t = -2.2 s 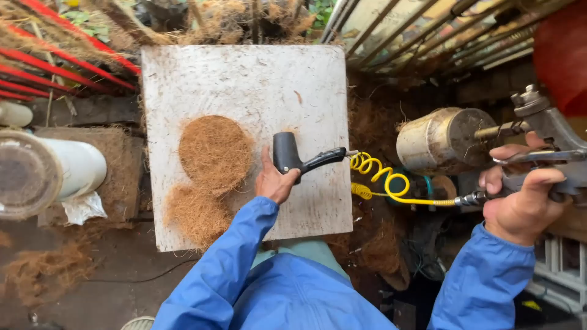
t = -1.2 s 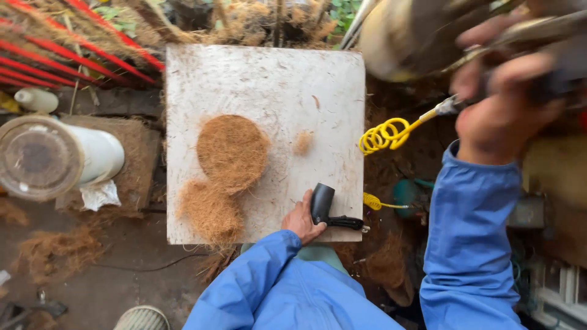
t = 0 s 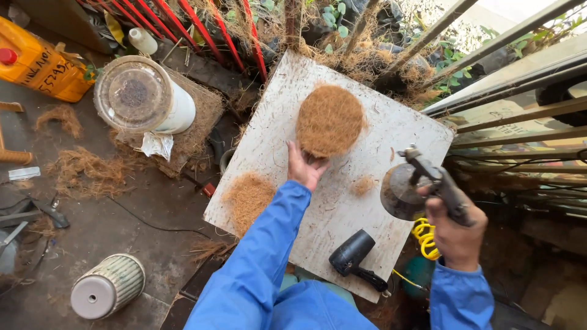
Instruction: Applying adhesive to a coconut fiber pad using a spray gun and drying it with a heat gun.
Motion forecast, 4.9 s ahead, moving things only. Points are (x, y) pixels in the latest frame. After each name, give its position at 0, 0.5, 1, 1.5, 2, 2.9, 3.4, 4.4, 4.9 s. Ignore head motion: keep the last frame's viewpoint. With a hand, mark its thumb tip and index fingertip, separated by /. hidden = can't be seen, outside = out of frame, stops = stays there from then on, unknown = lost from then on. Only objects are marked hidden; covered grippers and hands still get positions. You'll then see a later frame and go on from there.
metal spray gun with canister: (424, 186) (381, 198) (384, 196) (383, 192) (410, 212) (460, 254) (452, 252) (439, 246) (439, 246)
yellow coiled air hose: (426, 238) (431, 254) (397, 274) (397, 276) (407, 254) hidden hidden hidden hidden
left hand: (286, 141)/(301, 135) (306, 167)/(306, 164) (282, 174)/(282, 171) (289, 179)/(287, 174) (360, 184)/(360, 165) (439, 254)/(439, 246) (419, 237)/(428, 201) (417, 227)/(426, 223) (421, 226)/(422, 225)
right hand: (431, 201)/(441, 173) (372, 207)/(380, 192) (377, 202)/(386, 193) (375, 194)/(383, 185) (440, 232)/(424, 211) (510, 290)/(448, 248) (505, 283)/(434, 253) (485, 271)/(427, 249) (485, 270)/(431, 245)

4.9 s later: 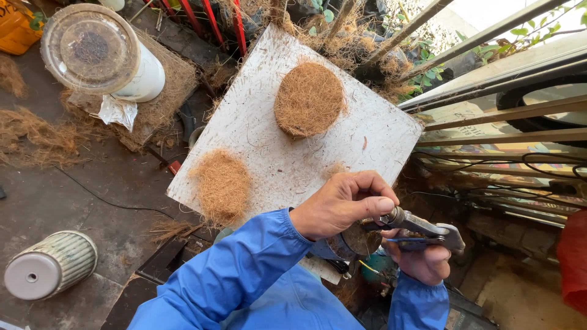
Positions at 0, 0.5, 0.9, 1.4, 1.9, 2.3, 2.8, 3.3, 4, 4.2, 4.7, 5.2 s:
metal spray gun with canister: (404, 229) (403, 238) (403, 238) (360, 192) (348, 187) (344, 178) (355, 158) (351, 157) (346, 140) (361, 137) (357, 160) (340, 153)
yellow coiled air hose: hidden hidden hidden (366, 246) (359, 248) (359, 242) (366, 231) (365, 226) (362, 259) (370, 224) (369, 228) (362, 262)
left hand: (391, 206)/(392, 205) (386, 225)/(398, 215) (381, 222)/(398, 213) (295, 178)/(297, 165) (247, 198)/(249, 189) (255, 176)/(255, 166) (246, 178)/(245, 169) (242, 185)/(241, 175) (244, 190)/(243, 180) (244, 191)/(243, 182) (247, 191)/(247, 181) (265, 177)/(264, 161)
right hand: (442, 251)/(396, 228) (446, 257)/(394, 229) (448, 255)/(402, 216) (367, 210)/(360, 201) (345, 192)/(351, 185) (340, 181)/(347, 177) (351, 158)/(361, 159) (346, 156)/(356, 158) (338, 137)/(350, 141) (356, 130)/(367, 140) (351, 156)/(361, 165) (331, 152)/(340, 146)

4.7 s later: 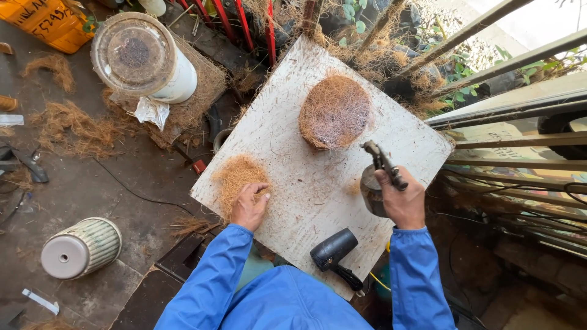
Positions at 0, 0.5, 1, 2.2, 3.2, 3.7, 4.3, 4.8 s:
metal spray gun with canister: (380, 176) (362, 169) (348, 159) (355, 135) (380, 147) (387, 136) (358, 168) (384, 178)
yellow coiled air hose: (387, 248) (377, 283) (374, 285) (377, 283) (382, 284) (383, 285) (380, 283) (391, 247)
left hand: (266, 197)/(266, 188) (284, 186)/(285, 170) (299, 178)/(295, 160) (283, 195)/(280, 179) (282, 198)/(280, 183) (279, 201)/(277, 186) stops
right hand: (374, 172)/(383, 182) (353, 167)/(363, 162) (338, 159)/(348, 156) (343, 130)/(357, 133) (371, 141)/(382, 145) (378, 128)/(389, 135) (349, 169)/(357, 161) (377, 176)/(385, 173)

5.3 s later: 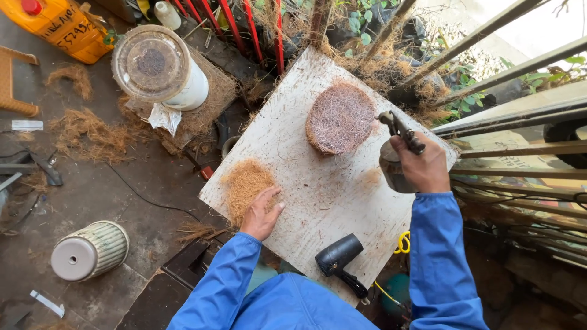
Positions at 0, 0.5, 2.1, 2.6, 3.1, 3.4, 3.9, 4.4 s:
metal spray gun with canister: (399, 147) (365, 160) (584, 112) outside outside outside outside outside
yellow coiled air hose: (403, 243) (387, 289) (502, 217) (529, 209) outside (564, 200) (549, 194) hidden
left hand: (282, 206)/(281, 192) (286, 207)/(283, 192) outside unknown
right hand: (389, 139)/(404, 150) (356, 160)/(365, 158) outside outside outside outside outside unknown

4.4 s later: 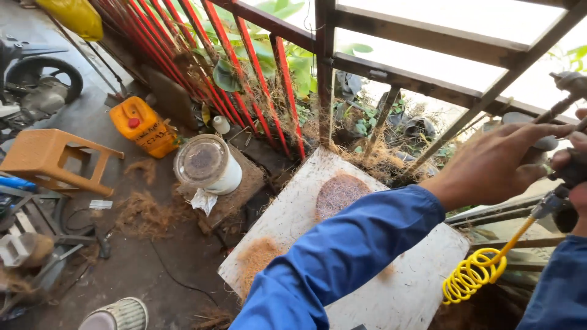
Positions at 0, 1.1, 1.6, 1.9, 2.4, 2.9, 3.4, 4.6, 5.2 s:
metal spray gun with canister: (548, 128) (529, 149) stops
yellow coiled air hose: hidden (481, 238) (443, 295) (445, 299) (456, 295) (468, 305) (508, 329) (471, 281) (471, 281)
left hand: (553, 171)/(561, 130) (487, 247)/(484, 253) (481, 261)/(477, 265) (488, 268)/(487, 271) (480, 262)/(477, 263) (487, 295)/(470, 263) outside/(504, 326) (436, 313)/(414, 277) (353, 296)/(350, 281)

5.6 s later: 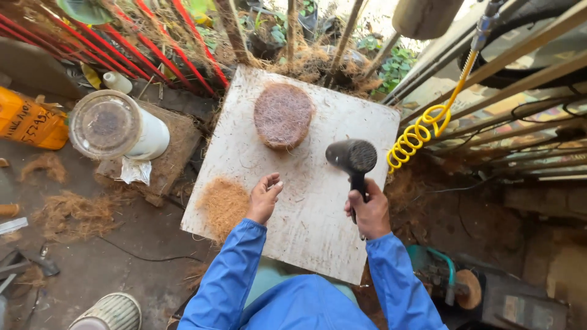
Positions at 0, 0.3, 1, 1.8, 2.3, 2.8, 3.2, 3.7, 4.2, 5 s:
black hair dryer (heat gun): (353, 162) (326, 131) (292, 112) (279, 101) (299, 80) (294, 77) (316, 79) (289, 89) (283, 111) (294, 76)
left hand: (281, 184)/(278, 175) (277, 183)/(275, 173) (256, 167)/(254, 159) (243, 180)/(243, 160) (245, 186)/(241, 160) (248, 187)/(242, 162) (250, 187)/(242, 162) (255, 188)/(242, 160) (249, 184)/(247, 155) (247, 184)/(247, 154)
right hand: (349, 189)/(350, 185) (321, 156)/(324, 153) (289, 134)/(296, 135) (283, 123)/(289, 127) (300, 100)/(303, 107) (297, 98)/(300, 106) (316, 97)/(317, 105) (292, 110)/(295, 114) (288, 131)/(291, 135) (296, 96)/(299, 103)

